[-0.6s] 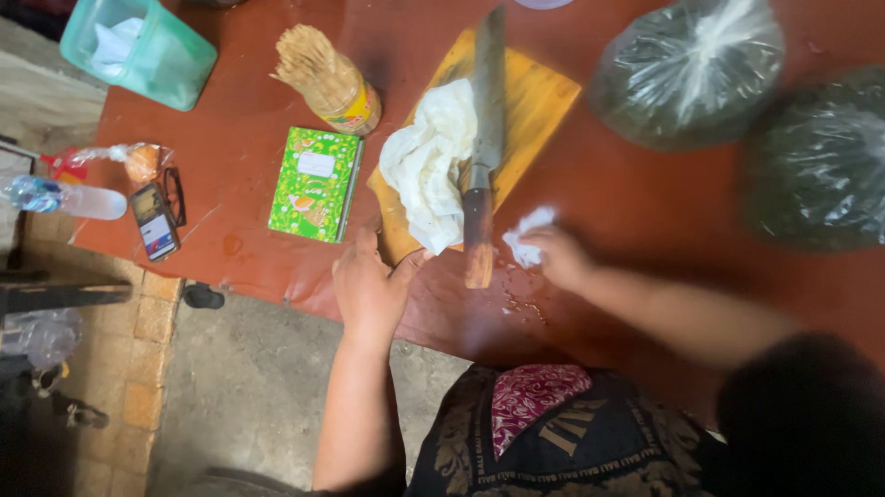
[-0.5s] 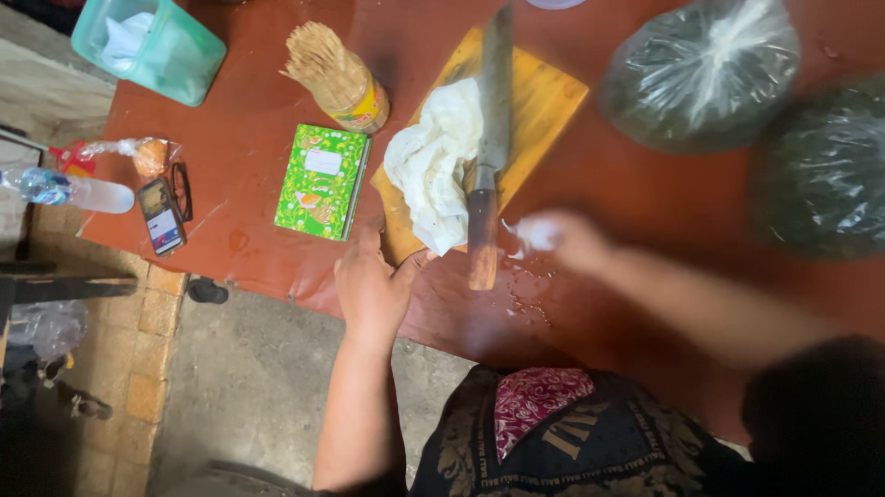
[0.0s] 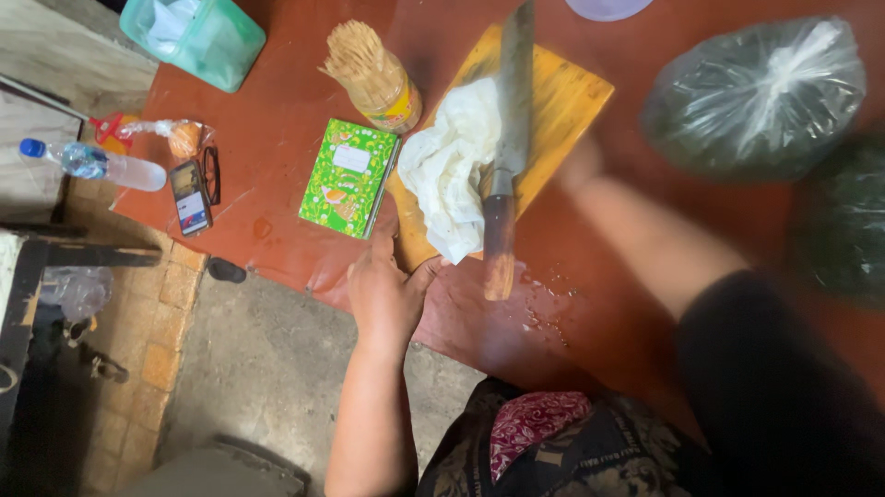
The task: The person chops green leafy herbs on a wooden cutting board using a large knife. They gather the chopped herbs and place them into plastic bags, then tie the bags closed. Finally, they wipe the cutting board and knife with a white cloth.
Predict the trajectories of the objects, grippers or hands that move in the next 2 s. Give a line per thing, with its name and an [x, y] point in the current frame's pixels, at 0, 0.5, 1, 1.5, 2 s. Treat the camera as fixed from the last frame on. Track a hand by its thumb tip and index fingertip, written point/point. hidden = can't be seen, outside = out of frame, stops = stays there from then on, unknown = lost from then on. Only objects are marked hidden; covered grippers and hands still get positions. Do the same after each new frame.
right hand: [531, 127]/[532, 94] [543, 208]/[531, 203] [487, 211]/[483, 213] [558, 235]/[542, 222] [500, 173]/[504, 127]

